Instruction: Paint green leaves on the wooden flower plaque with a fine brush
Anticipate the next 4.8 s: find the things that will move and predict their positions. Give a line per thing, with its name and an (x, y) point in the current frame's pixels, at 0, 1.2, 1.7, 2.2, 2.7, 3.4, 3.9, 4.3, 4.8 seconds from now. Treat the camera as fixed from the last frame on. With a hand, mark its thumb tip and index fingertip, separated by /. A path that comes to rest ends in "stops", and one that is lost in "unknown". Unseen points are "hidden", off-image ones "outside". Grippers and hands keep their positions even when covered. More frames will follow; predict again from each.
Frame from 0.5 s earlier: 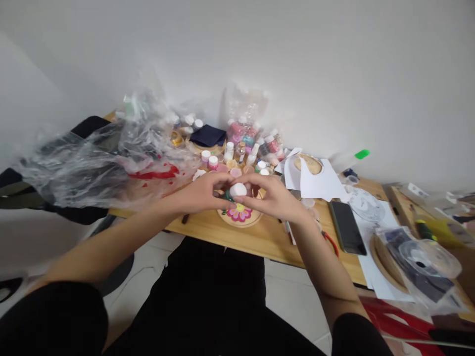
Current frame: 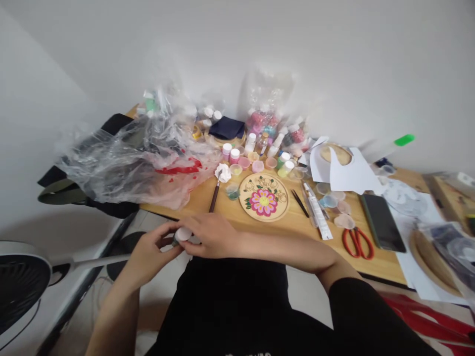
green paint bottle with white cap: (182, 236) (184, 251) (186, 251) (184, 249) (139, 229) (264, 151) (263, 153) stops
left hand: (186, 242)/(186, 230) (193, 252)/(193, 243) (191, 254)/(190, 239) (190, 254)/(186, 233) (152, 228)/(146, 218) (267, 156)/(266, 149) (263, 158)/(266, 151) (264, 159)/(265, 152) (234, 187)/(229, 179)
right hand: (178, 246)/(175, 227) (186, 256)/(192, 243) (183, 262)/(194, 245) (185, 248)/(188, 248) (174, 261)/(185, 254) (190, 254)/(194, 258) unknown

